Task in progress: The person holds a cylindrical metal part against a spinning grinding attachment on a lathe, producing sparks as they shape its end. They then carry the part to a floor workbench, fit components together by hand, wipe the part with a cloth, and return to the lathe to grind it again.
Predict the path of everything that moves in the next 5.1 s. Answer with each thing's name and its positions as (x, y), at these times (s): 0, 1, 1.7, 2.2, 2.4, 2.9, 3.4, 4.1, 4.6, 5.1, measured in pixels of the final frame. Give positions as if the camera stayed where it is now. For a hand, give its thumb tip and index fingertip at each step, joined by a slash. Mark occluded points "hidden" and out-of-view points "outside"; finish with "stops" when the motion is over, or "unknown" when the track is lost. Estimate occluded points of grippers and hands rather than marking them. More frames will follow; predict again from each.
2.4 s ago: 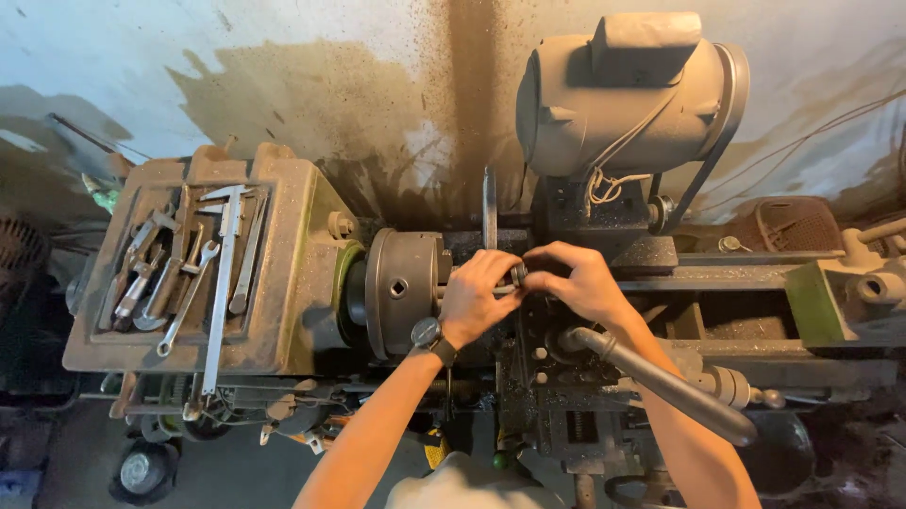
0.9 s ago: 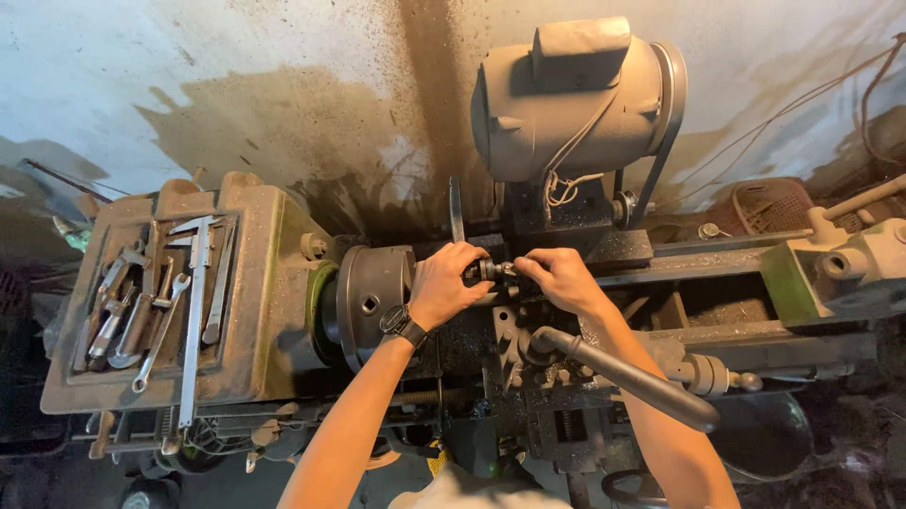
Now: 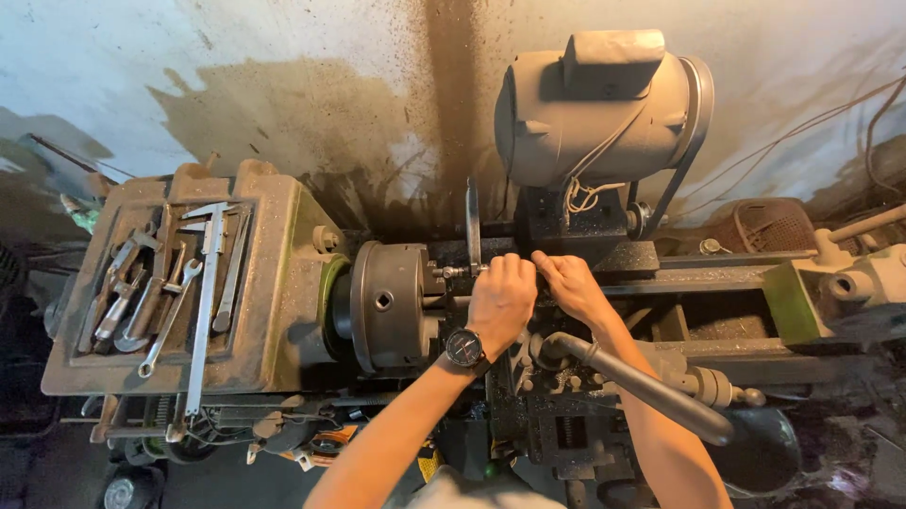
metal camshaft: (478, 270) (487, 265) (486, 266) (487, 267) (488, 268) (492, 267) (483, 272) (494, 274) (494, 286) (499, 273)
left hand: (531, 281)/(519, 276) (461, 279)/(457, 262) (460, 279)/(456, 263) (461, 278)/(457, 263) (460, 279)/(457, 263) (465, 275)/(461, 266) (458, 286)/(452, 278) (467, 284)/(466, 272) (463, 290)/(458, 278) (471, 282)/(467, 274)
right hand: (536, 255)/(549, 280) (511, 282)/(508, 254) (508, 280)/(509, 247) (510, 282)/(509, 252) (508, 283)/(510, 251) (519, 293)/(524, 242) (805, 508)/(800, 506) outside/(592, 508) unknown

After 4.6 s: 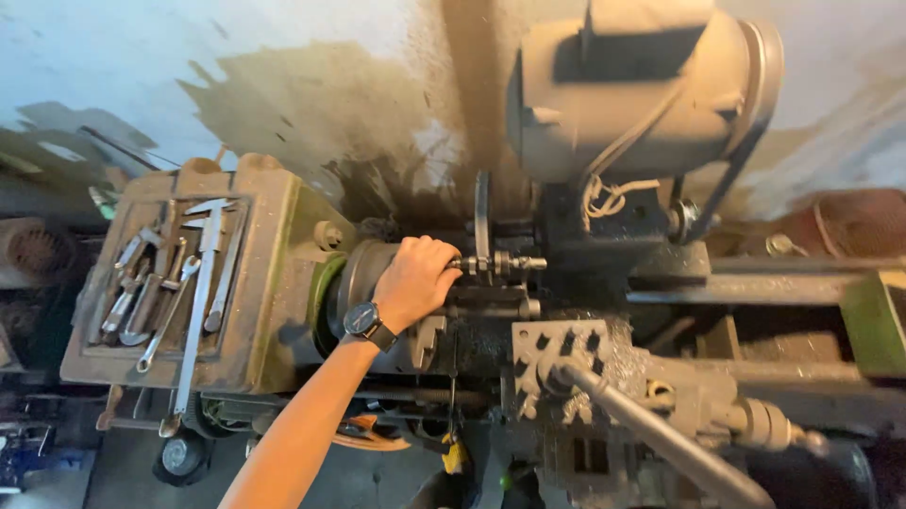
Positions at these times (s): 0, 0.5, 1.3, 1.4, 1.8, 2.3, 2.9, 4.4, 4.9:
metal camshaft: (491, 264) (500, 251) (533, 255) (550, 249) (549, 258) (510, 268) (509, 266) (505, 259) (503, 262)
left hand: (459, 268)/(454, 255) (471, 259)/(467, 251) (248, 468)/(234, 474) (265, 465)/(241, 457) (315, 445)/(318, 437) (441, 369)/(421, 328) (481, 275)/(476, 260) stops

